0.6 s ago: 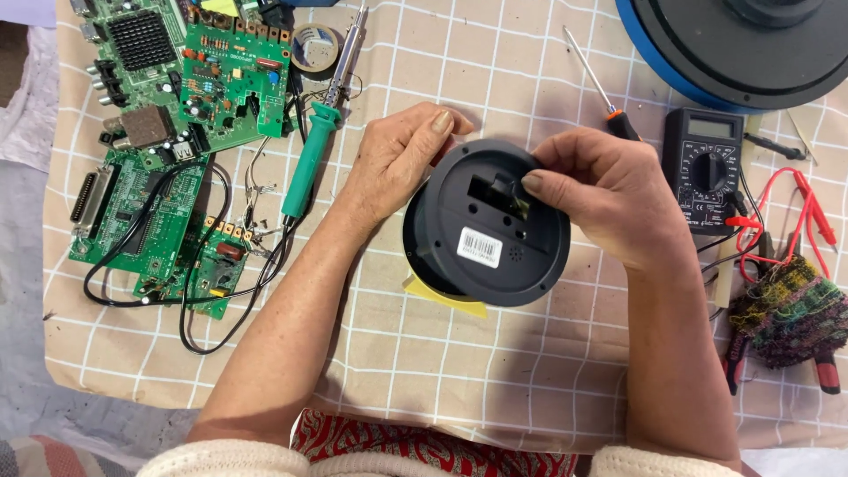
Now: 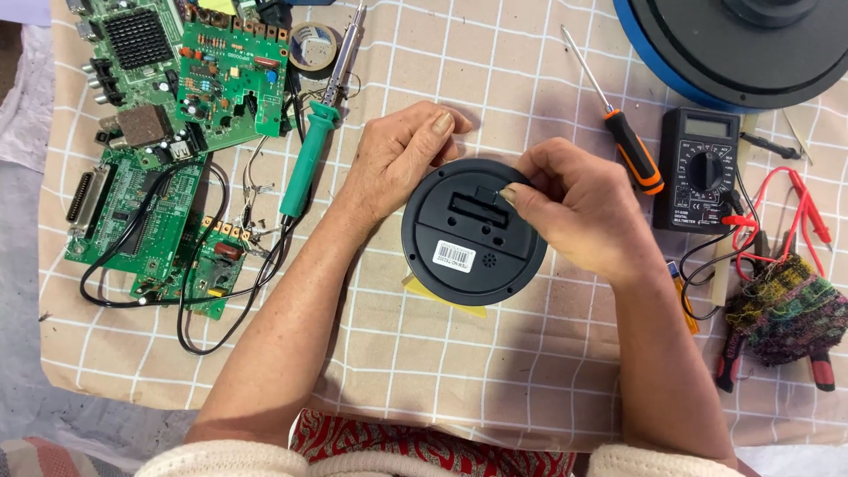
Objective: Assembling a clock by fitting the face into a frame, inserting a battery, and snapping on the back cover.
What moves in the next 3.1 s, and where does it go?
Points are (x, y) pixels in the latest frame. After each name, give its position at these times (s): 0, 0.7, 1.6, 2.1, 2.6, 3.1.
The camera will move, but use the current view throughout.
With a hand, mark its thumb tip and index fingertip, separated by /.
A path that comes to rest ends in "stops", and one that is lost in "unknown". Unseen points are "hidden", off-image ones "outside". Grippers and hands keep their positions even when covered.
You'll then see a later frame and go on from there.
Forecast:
left hand: (448, 110)/(468, 128) (457, 111)/(469, 132) (444, 103)/(469, 125) (445, 104)/(468, 124) (447, 107)/(468, 127) (451, 128)/(467, 131)

